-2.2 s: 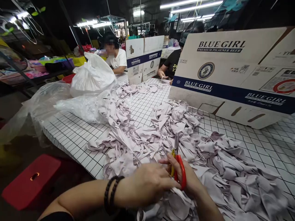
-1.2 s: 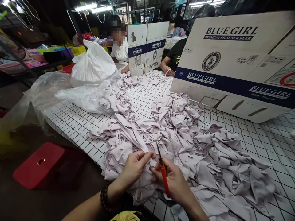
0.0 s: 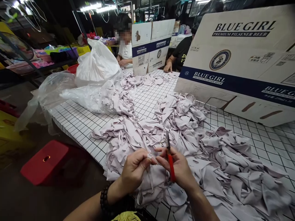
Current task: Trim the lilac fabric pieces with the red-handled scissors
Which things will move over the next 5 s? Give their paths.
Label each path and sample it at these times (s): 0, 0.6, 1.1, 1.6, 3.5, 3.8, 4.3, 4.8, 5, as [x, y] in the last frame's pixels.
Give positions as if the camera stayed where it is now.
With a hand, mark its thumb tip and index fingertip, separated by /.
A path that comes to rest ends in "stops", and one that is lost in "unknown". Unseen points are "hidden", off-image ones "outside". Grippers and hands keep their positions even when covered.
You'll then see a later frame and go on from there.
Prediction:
red and yellow handled scissors: [170, 157] [172, 173] [172, 173] [172, 176] hidden [206, 135] [192, 182] [188, 184] [186, 183]
lilac fabric piece: [147, 157] [149, 157] [149, 158] [149, 159] [145, 129] [151, 131] [156, 150] stops
left hand: [151, 157]/[156, 164] [156, 159]/[155, 169] [157, 160]/[158, 170] [157, 161]/[158, 172] [134, 160]/[137, 167] [128, 122]/[127, 129] [168, 163]/[175, 176] [168, 165]/[167, 178] [164, 161]/[165, 174]
right hand: [158, 158]/[163, 158] [161, 178]/[171, 174] [162, 176]/[173, 175] [161, 175]/[176, 179] unknown

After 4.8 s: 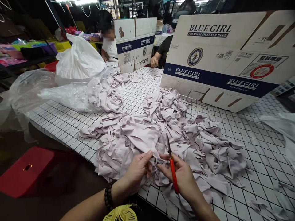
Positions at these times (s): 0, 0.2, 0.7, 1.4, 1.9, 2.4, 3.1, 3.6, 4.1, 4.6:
red and yellow handled scissors: [172, 163] [170, 162] [164, 156] [160, 149] [176, 152] [166, 161] [166, 162] [175, 150] [178, 142] [188, 148]
lilac fabric piece: [145, 141] [145, 139] [144, 144] [142, 138] [145, 135] [144, 136] [144, 137] [146, 138] [145, 145] [148, 70]
left hand: [154, 150]/[154, 162] [151, 147]/[152, 158] [151, 154]/[155, 162] [147, 151]/[150, 160] [149, 146]/[154, 154] [151, 149]/[151, 160] [151, 149]/[154, 159] [150, 147]/[154, 158] [145, 152]/[146, 159] [161, 77]/[160, 75]
right hand: [157, 165]/[161, 158] [155, 163]/[160, 163] [153, 159]/[155, 152] [146, 151]/[148, 145] [162, 155]/[168, 153] [158, 162]/[168, 162] [158, 162]/[169, 165] [159, 155]/[164, 154] [160, 146]/[166, 148] [174, 145]/[176, 153]

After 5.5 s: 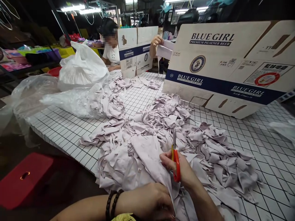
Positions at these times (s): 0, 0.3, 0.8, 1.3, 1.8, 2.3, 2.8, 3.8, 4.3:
red and yellow handled scissors: [175, 157] [171, 161] [183, 161] [176, 143] [169, 121] [176, 156] [174, 161] [186, 176] [186, 178]
lilac fabric piece: [151, 158] [153, 153] [157, 152] [158, 144] [159, 143] [157, 148] [158, 147] [164, 152] [163, 153]
left hand: outside [159, 160]/[154, 168] [151, 134]/[157, 134] [149, 128]/[150, 126] [162, 159]/[161, 169] [166, 158]/[169, 164] [163, 153]/[168, 159] [168, 158]/[169, 166] [169, 159]/[168, 167]
right hand: [158, 157]/[165, 156] [156, 164]/[164, 163] [169, 161]/[175, 163] unknown

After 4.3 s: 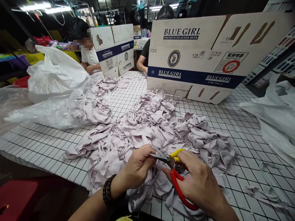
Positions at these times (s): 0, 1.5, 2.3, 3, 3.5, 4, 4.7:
red and yellow handled scissors: [174, 169] [164, 154] [182, 109] [185, 115] [148, 123] [167, 150] [173, 160]
lilac fabric piece: [150, 150] [145, 148] [161, 145] [171, 156] [150, 150] [148, 154] [151, 153]
left hand: [156, 155]/[156, 164] [159, 175]/[160, 186] [155, 207]/[153, 212] [165, 182]/[151, 177] [151, 154]/[150, 162] [150, 180]/[155, 175] [158, 165]/[165, 170]
right hand: [166, 168]/[177, 169] [155, 149]/[158, 156] [169, 111]/[174, 110] [182, 133]/[187, 123] [148, 132]/[147, 127] [158, 154]/[159, 149] [159, 166]/[162, 156]

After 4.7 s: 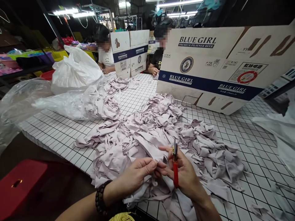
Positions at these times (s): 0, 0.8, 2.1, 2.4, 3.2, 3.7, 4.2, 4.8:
red and yellow handled scissors: [175, 161] [174, 158] [170, 172] [171, 171] [187, 153] [195, 156] [187, 158] [177, 160]
lilac fabric piece: [154, 151] [155, 147] [157, 150] [157, 150] [152, 167] [144, 84] [142, 89] [142, 89]
left hand: [160, 162]/[166, 169] [156, 150]/[158, 160] [157, 154]/[158, 165] [157, 154]/[157, 165] [151, 167]/[147, 169] [154, 87]/[153, 84] [158, 130]/[157, 135] [144, 190]/[137, 192]
right hand: [160, 164]/[165, 156] [160, 158]/[167, 159] [161, 170]/[176, 176] [162, 168]/[178, 177] [171, 155]/[175, 156] [180, 152]/[182, 161] unknown

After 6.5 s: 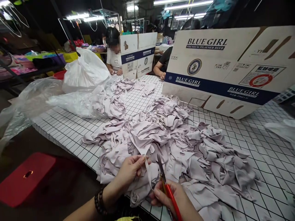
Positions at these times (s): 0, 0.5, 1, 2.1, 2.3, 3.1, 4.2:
red and yellow handled scissors: [165, 183] [152, 151] hidden [166, 157] [166, 158] [166, 160] [160, 121]
lilac fabric piece: [144, 144] [141, 142] [144, 136] [148, 138] [148, 138] [147, 138] [145, 137]
left hand: [148, 156]/[149, 160] [145, 153]/[147, 160] [147, 142]/[151, 151] [151, 147]/[152, 154] [152, 147]/[153, 154] [154, 144]/[155, 155] [136, 143]/[139, 154]
right hand: [155, 185]/[156, 190] [143, 153]/[143, 148] unknown

